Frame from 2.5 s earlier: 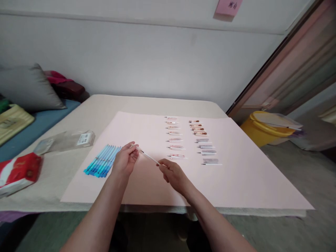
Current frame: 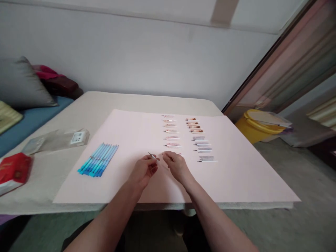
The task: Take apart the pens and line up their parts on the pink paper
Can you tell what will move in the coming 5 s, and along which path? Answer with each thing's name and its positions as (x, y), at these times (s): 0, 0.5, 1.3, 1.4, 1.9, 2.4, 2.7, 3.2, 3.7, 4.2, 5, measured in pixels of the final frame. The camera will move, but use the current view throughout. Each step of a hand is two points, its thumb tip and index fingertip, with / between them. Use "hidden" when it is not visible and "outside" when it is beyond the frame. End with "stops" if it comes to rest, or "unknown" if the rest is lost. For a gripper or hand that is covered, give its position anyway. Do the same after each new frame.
pale pink pen barrel: (162, 156) (161, 161) (174, 162) (173, 162) (171, 162) (173, 163) (173, 163) (171, 163) (171, 162) (166, 162) (160, 163)
pale pink pen grip section: (153, 157) (157, 162) (171, 164) (170, 164) (169, 164) (171, 165) (171, 165) (171, 165) hidden hidden hidden
thin pen refill: (158, 157) (161, 161) (175, 162) (173, 162) (171, 160) (174, 162) stops
left hand: (156, 159)/(155, 157) (163, 164)/(159, 164) (163, 167)/(160, 163) (163, 167)/(160, 163) (162, 165)/(159, 162) (159, 163)/(158, 160) (157, 161)/(155, 158) (158, 161)/(156, 158) (158, 162)/(157, 159) (160, 161)/(159, 158) (157, 157)/(158, 158)
right hand: (165, 156)/(165, 162) (164, 162)/(161, 168) (177, 166)/(171, 165) (175, 165)/(171, 165) (178, 164)/(174, 164) (185, 160)/(181, 162) (180, 163)/(177, 165) (178, 164)/(176, 163) (176, 165)/(174, 163) (168, 167)/(167, 168) (159, 162)/(162, 167)

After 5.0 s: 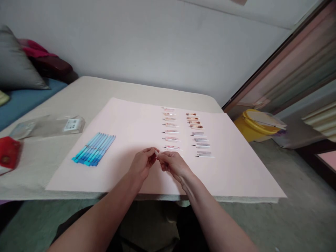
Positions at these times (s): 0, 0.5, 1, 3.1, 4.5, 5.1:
pale pink pen barrel: (159, 155) (160, 157) (160, 155) (157, 157) (173, 156) (173, 156)
right hand: (159, 154)/(161, 160) (159, 155)/(159, 156) (159, 153)/(159, 153) (156, 153)/(157, 162) (189, 151)/(187, 151) (157, 165)/(157, 166)

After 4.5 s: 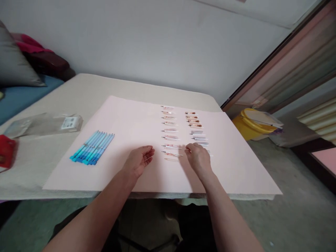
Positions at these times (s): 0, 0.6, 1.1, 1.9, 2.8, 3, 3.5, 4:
blue pen barrel: (102, 153) (102, 153) (103, 147) (156, 154) (155, 148) stops
left hand: (151, 148)/(152, 147) (139, 140)/(139, 142) (107, 145)/(108, 144) (148, 141)/(146, 141) (143, 139)/(145, 134) (143, 140)/(144, 134) (143, 137)/(143, 134) (142, 135)/(142, 135)
right hand: (188, 150)/(187, 150) (156, 164)/(156, 165) (153, 166)/(151, 168) (152, 154)/(150, 157) (155, 153)/(152, 160) stops

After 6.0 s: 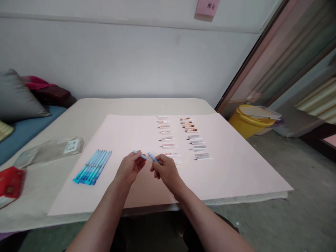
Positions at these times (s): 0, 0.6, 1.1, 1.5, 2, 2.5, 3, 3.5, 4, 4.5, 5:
blue pen barrel: (153, 158) (160, 154) (158, 155) (158, 156) (156, 157) (163, 153) (168, 149) (158, 155) (156, 156) (155, 161) (152, 156)
light blue pen grip section: (140, 154) (134, 153) (129, 153) (130, 152) (136, 156) (137, 157) (141, 157) (148, 156) (150, 162) (151, 162) (150, 157)
thin pen refill: (148, 158) (148, 154) (145, 156) (145, 157) (147, 160) (152, 160) (154, 154) (150, 155) (151, 159) (154, 162) (151, 157)
left hand: (141, 151)/(140, 153) (133, 150)/(133, 150) (126, 151)/(126, 151) (127, 150)/(128, 151) (136, 153)/(136, 154) (135, 155)/(135, 155) (141, 154)/(142, 154) (146, 155)/(146, 155) (150, 159)/(148, 159) (155, 163)/(154, 161) (149, 159)/(148, 159)
right hand: (155, 164)/(153, 165) (161, 161)/(159, 163) (158, 161)/(158, 164) (159, 163)/(158, 164) (159, 163)/(157, 164) (164, 160)/(162, 160) (166, 155)/(165, 157) (160, 161)/(158, 163) (157, 159)/(158, 167) (157, 166)/(153, 168) (154, 161)/(151, 162)

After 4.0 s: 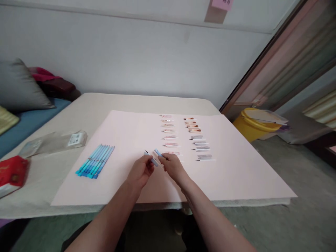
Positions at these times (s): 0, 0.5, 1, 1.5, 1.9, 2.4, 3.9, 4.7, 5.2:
blue pen barrel: (159, 154) (158, 159) (157, 154) (150, 120) (147, 117) (148, 117) (145, 116) (149, 118) (149, 117)
light blue pen grip section: (153, 160) (153, 160) (153, 155) (146, 120) (144, 117) (145, 118) hidden (145, 118) (145, 118)
thin pen refill: (154, 156) (156, 160) (156, 155) (149, 120) (146, 117) (147, 118) hidden (148, 113) (149, 116)
left hand: (153, 157)/(151, 157) (158, 160)/(157, 159) (152, 156)/(151, 156) (148, 153)/(146, 151) (149, 152)/(147, 151) (148, 153)/(146, 152) (144, 153)/(143, 154) stops
right hand: (160, 157)/(161, 165) (160, 164)/(156, 166) (157, 159)/(153, 160) (150, 121)/(148, 121) (148, 117)/(148, 118) (148, 115)/(147, 116) (143, 116)/(140, 116) (147, 112)/(144, 111) (150, 120)/(150, 116)

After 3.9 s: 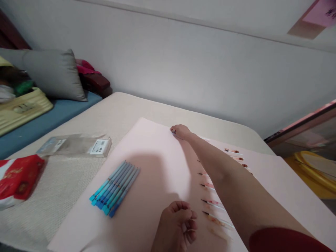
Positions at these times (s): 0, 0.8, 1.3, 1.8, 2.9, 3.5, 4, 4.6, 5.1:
blue gel pen: (126, 192) (126, 192) (126, 192) (126, 192) (126, 192) (126, 192) (124, 191) (144, 194) (195, 225)
left hand: (193, 211)/(186, 206) (190, 207)/(184, 202) (192, 208)/(185, 204) (192, 208)/(185, 204) (188, 205)/(183, 200) (182, 208)/(179, 200) (133, 187)/(134, 187) (152, 196)/(149, 202) (204, 228)/(200, 228)
right hand: (176, 133)/(171, 131) (181, 130)/(178, 127) (184, 141)/(183, 135) unknown

